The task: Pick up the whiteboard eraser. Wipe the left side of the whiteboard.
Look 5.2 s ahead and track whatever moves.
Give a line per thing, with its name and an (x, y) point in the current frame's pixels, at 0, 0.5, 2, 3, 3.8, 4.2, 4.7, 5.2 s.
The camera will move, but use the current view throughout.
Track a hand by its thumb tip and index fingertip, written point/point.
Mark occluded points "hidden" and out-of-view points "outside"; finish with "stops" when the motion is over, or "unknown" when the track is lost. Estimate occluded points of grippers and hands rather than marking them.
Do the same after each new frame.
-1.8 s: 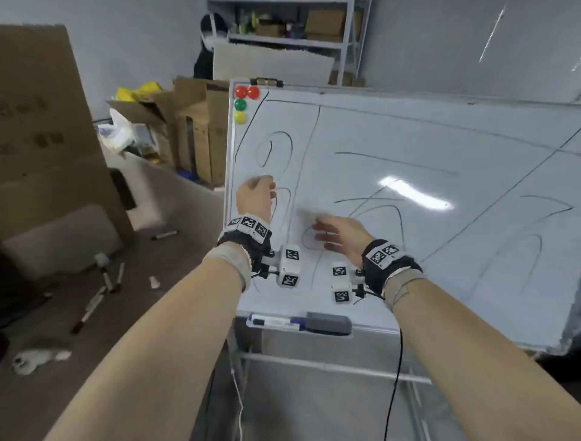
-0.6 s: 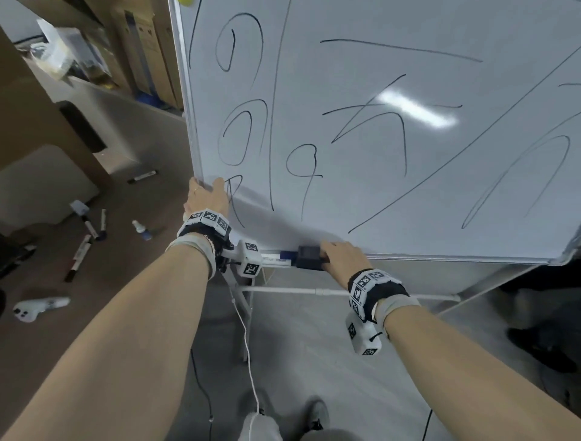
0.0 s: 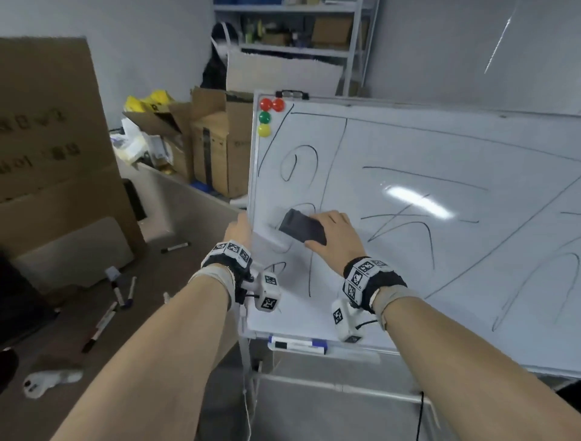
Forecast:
dark grey whiteboard eraser: (303, 228) (310, 115) (273, 136) (280, 153) (274, 144) (309, 147) (296, 179) (271, 238)
left hand: (242, 218)/(245, 228) (252, 144)/(263, 159) (247, 136)/(252, 152) (244, 163)/(250, 185) (246, 163)/(253, 194) (243, 165)/(256, 193) (232, 200)/(246, 224) (231, 245)/(245, 265)
right hand: (306, 242)/(311, 218) (315, 136)/(327, 108) (284, 157)/(285, 129) (291, 173)/(294, 146) (284, 165)/(288, 140) (316, 167)/(322, 141) (304, 198)/(310, 174) (278, 253)/(276, 230)

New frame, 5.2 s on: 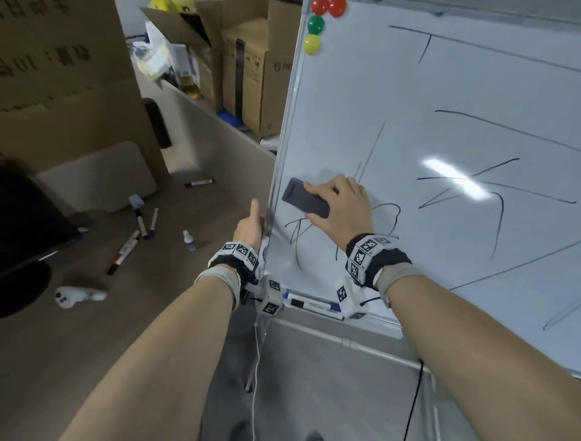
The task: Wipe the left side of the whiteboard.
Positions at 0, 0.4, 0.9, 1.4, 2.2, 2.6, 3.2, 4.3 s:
dark grey whiteboard eraser: (306, 199) (292, 226) (314, 212) (310, 277) (348, 204) (358, 174) (419, 77) (484, 31)
left hand: (256, 196)/(270, 221) (267, 227)/(272, 229) (264, 230)/(272, 226) (264, 226)/(271, 220) (266, 190)/(268, 207) (277, 137)/(274, 156) (294, 65)/(296, 96) (304, 27)/(308, 66)
right hand: (310, 215)/(312, 186) (297, 244)/(296, 215) (318, 228)/(320, 201) (317, 293)/(311, 268) (351, 221)/(355, 193) (363, 187)/(364, 157) (410, 100)/(432, 67) (459, 50)/(504, 11)

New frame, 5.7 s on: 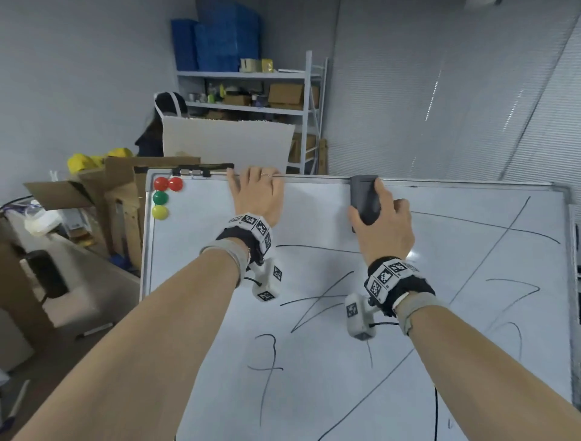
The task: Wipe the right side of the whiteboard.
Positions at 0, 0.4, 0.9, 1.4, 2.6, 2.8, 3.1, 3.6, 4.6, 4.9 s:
dark grey whiteboard eraser: (365, 199) (312, 212) (351, 209) (449, 222) (431, 219) (475, 222) (546, 225) (531, 206) (500, 237) (534, 229)
left hand: (274, 176)/(280, 178) (270, 177)/(276, 176) (277, 176)/(275, 182) (342, 172)/(336, 196) (380, 174)/(376, 186) (393, 176)/(378, 191) (473, 187)/(447, 184) (451, 185)/(432, 180) (449, 190)/(425, 178) (443, 191)/(427, 177)
right hand: (353, 208)/(379, 183) (306, 225)/(320, 192) (344, 220)/(365, 190) (435, 229)/(463, 203) (425, 232)/(437, 201) (467, 233)/(484, 204) (536, 234)/(558, 209) (528, 217)/(539, 194) (497, 247)/(507, 225) (525, 239)/(539, 218)

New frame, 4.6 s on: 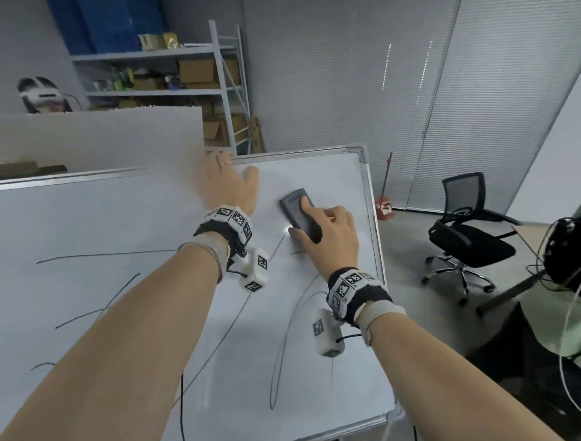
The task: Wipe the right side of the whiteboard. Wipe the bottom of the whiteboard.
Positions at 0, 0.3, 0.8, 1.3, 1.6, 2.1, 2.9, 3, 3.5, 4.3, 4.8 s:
dark grey whiteboard eraser: (301, 216) (335, 201) (197, 232) (43, 263) (4, 286) (14, 315) (4, 394) (18, 423) (4, 411) outside outside
left hand: (248, 170)/(227, 159) (241, 172)/(230, 157) (89, 180)/(92, 176) outside outside outside outside outside outside outside outside
right hand: (298, 228)/(308, 201) (326, 213)/(340, 188) (189, 247)/(205, 212) (35, 278)/(51, 239) (9, 299)/(7, 262) (27, 326)/(9, 295) (20, 406)/(3, 372) (34, 436)/(14, 405) (21, 420)/(7, 386) outside/(34, 424) outside/(31, 435)

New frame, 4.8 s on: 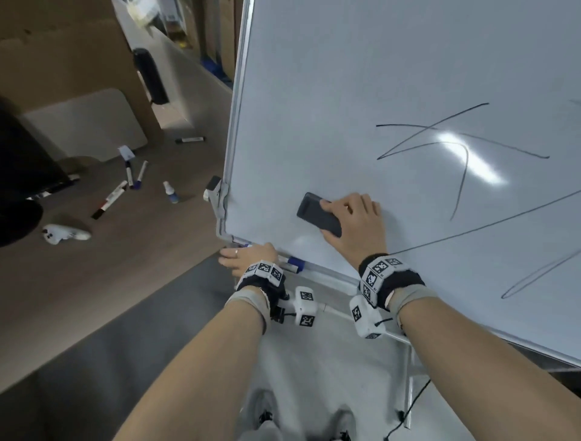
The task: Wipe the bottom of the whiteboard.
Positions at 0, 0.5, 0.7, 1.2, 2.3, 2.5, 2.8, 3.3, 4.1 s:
dark grey whiteboard eraser: (320, 215) (357, 184) (336, 236) (409, 105) (436, 133) (425, 163) (476, 115) (504, 123) (502, 141)
left hand: (264, 249)/(224, 251) (268, 250)/(249, 256) (270, 251)/(264, 251) (290, 164)/(247, 172) (320, 148)/(273, 170) (327, 150)/(279, 169) (338, 155)/(289, 177) (355, 169)/(304, 187) (370, 150)/(314, 174)
right hand: (328, 229)/(331, 203) (361, 202)/(371, 176) (344, 249)/(344, 224) (408, 129)/(425, 94) (433, 153)/(456, 124) (424, 180)/(441, 149) (476, 137)/(504, 103) (497, 147)/(525, 113) (498, 163)/(527, 130)

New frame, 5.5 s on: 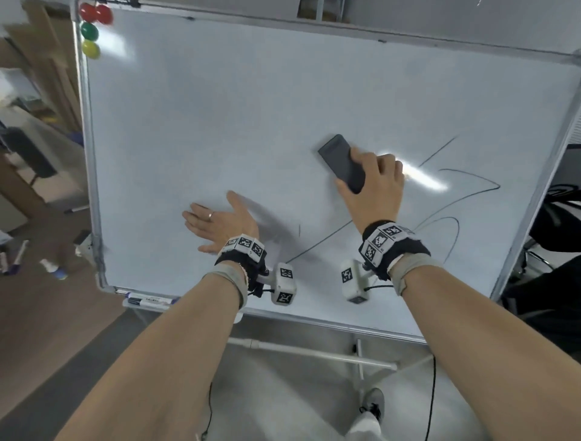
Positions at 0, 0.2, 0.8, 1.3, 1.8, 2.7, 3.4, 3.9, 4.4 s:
dark grey whiteboard eraser: (342, 163) (297, 198) (229, 305) (357, 209) (314, 244) (445, 155) (519, 182) (402, 232) (443, 238)
left hand: (228, 193)/(191, 206) (216, 214)/(181, 220) (166, 281)/(148, 281) (241, 229)/(203, 224) (268, 203)/(223, 197) (364, 144)/(312, 119) (392, 152)/(333, 127) (374, 191)/(326, 165) (367, 204)/(320, 176)
right hand: (341, 182)/(356, 158) (303, 213)/(309, 187) (242, 320)/(229, 297) (355, 229)/(375, 210) (317, 264)/(321, 238) (434, 173)/(459, 154) (492, 191)/(525, 185) (398, 247)/(418, 228) (432, 251)/(458, 241)

